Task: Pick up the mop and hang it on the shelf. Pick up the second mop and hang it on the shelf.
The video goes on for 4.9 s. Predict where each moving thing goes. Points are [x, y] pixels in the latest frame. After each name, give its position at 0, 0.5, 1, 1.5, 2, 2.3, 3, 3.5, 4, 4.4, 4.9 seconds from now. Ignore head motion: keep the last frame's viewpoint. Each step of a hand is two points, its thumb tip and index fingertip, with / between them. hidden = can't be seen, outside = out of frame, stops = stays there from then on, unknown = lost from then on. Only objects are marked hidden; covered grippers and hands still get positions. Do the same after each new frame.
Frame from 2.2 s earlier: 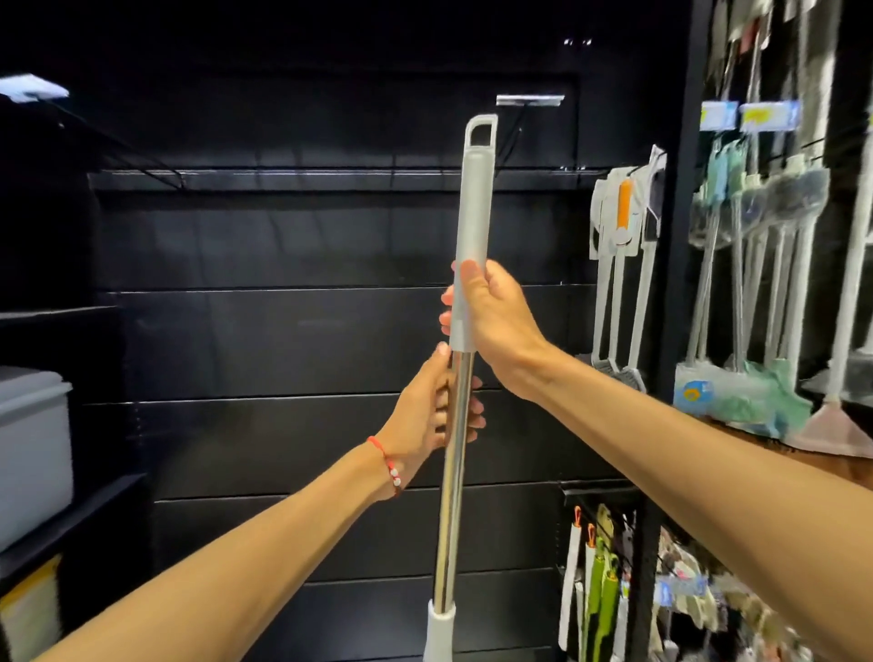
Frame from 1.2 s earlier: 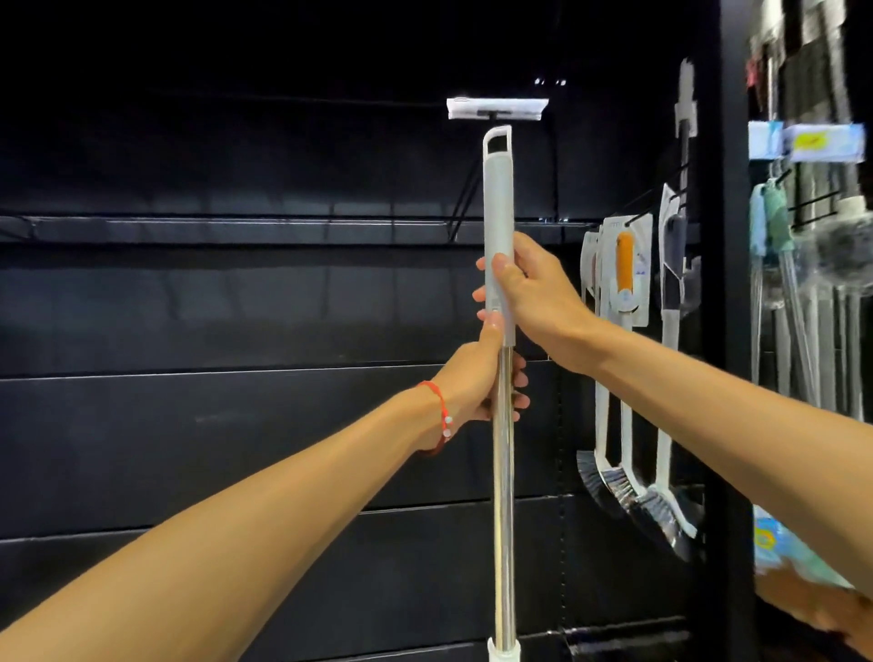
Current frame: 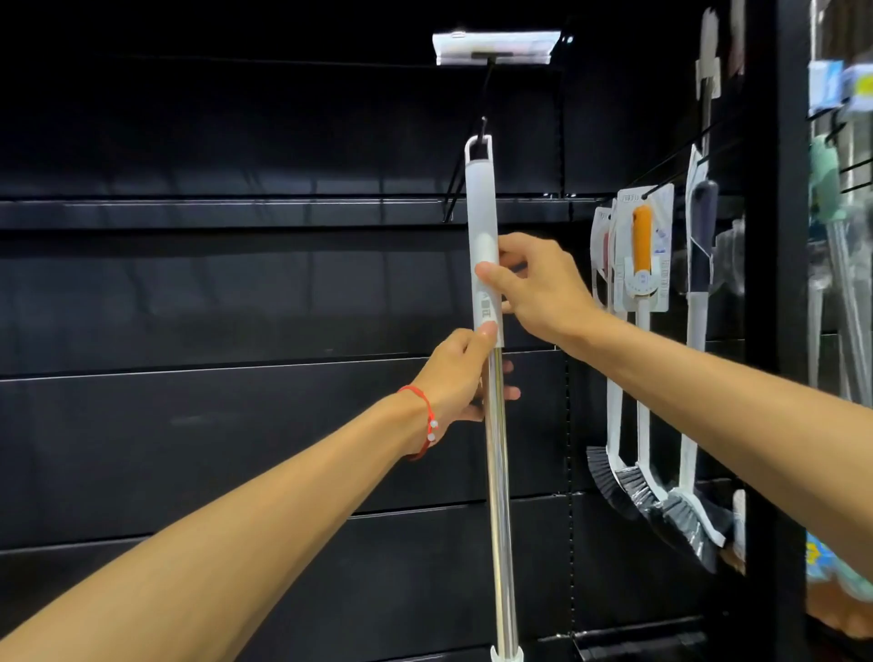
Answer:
white sponge mop with steel pole: [507, 642] [475, 576] [459, 523] [456, 516] [457, 522] [457, 522] [457, 522] [457, 522] [457, 522] hidden hidden
left hand: [490, 321]/[503, 344] [475, 332]/[468, 308] [457, 328]/[454, 315] [452, 336]/[441, 328] [444, 342]/[431, 324] [423, 418]/[417, 395] outside unknown
right hand: [481, 258]/[480, 250] [461, 294]/[475, 243] [446, 308]/[456, 267] [461, 330]/[453, 290] [471, 354]/[465, 336] [450, 429]/[451, 404] outside unknown

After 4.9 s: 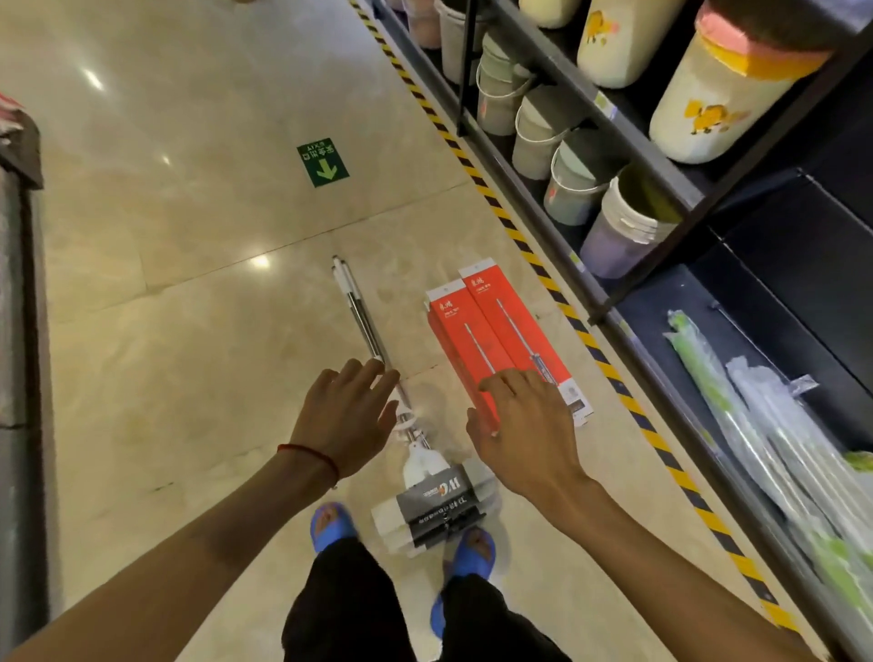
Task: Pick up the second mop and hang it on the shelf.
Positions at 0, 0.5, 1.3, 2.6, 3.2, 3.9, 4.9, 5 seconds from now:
white sponge mop with steel pole: [381, 359] [381, 359] [379, 365] [381, 364] [402, 401] [405, 434] outside outside
left hand: [383, 417]/[379, 386] [316, 372]/[319, 355] [356, 415]/[356, 409] [385, 364]/[385, 366] [387, 398]/[395, 395] [349, 283]/[396, 322] unknown
right hand: [476, 413]/[485, 399] [380, 379]/[389, 378] [387, 402]/[398, 398] [402, 375]/[400, 368] [374, 347]/[370, 359] [390, 369]/[380, 378] unknown

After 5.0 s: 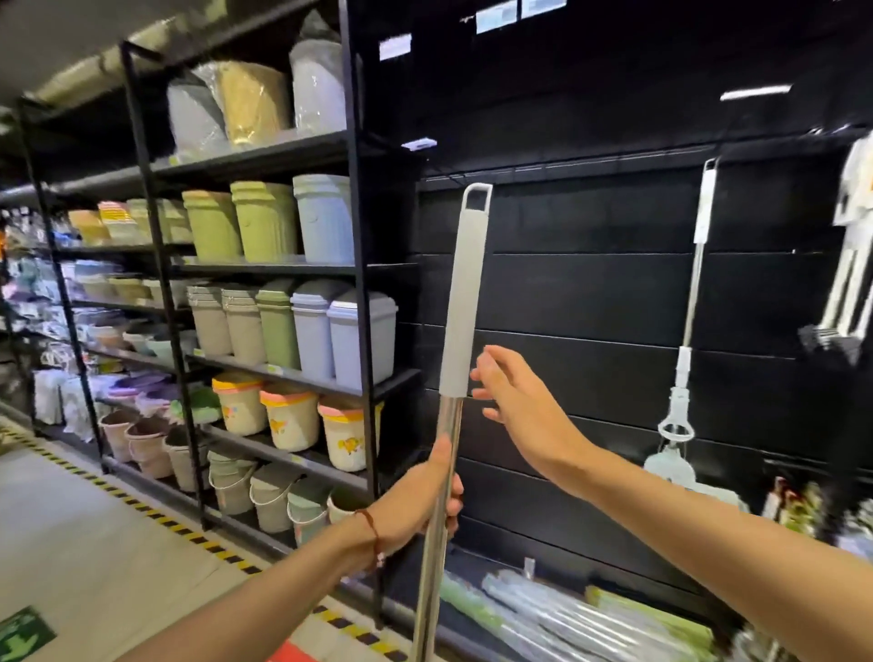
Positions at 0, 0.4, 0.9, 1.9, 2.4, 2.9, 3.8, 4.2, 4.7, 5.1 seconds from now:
white sponge mop with steel pole: [424, 642] [569, 563] [628, 482] [699, 370] [700, 356] [706, 364] [685, 356] [681, 361] [687, 365] [687, 365]
left hand: [448, 435]/[458, 493] [571, 370]/[582, 429] [660, 317]/[674, 359] [730, 240]/[723, 261] [726, 235]/[722, 256] [729, 253]/[725, 242] [707, 267]/[700, 251] [702, 267]/[698, 264] [683, 276]/[676, 267] [655, 315]/[650, 303]
right hand: [480, 353]/[480, 342] [567, 265]/[568, 265] [686, 219]/[660, 243] [734, 174]/[730, 177] [728, 174]/[723, 176] [716, 199]/[729, 184] [703, 229]/[712, 216] [699, 240]/[706, 233] [705, 269]/[705, 261] [674, 323]/[677, 314]

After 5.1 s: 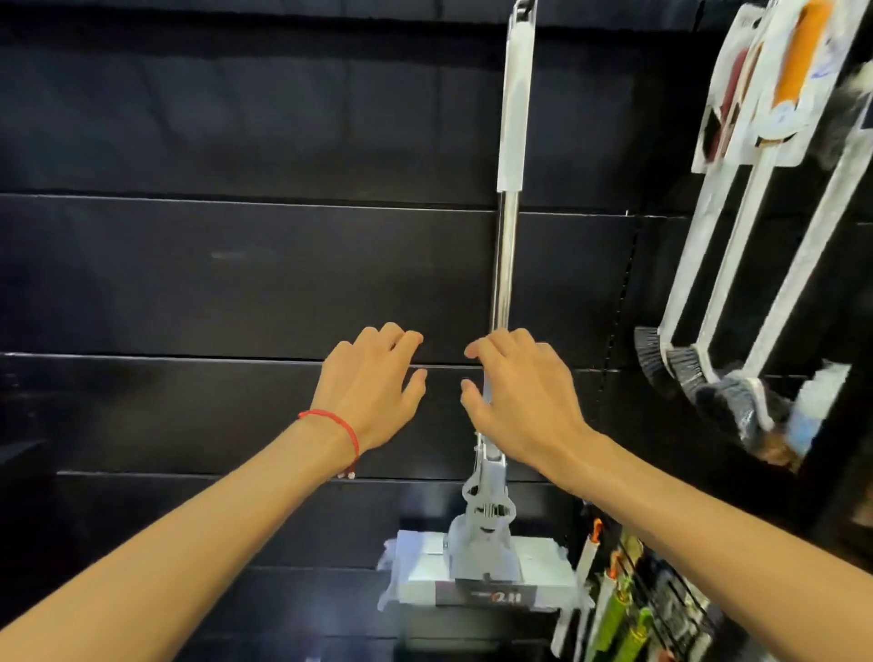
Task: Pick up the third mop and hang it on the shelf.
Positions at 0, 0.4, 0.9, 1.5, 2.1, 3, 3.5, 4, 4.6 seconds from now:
left hand: [427, 364]/[419, 330] [298, 587]/[287, 549] outside unknown
right hand: [466, 383]/[471, 356] [389, 611]/[389, 567] outside unknown

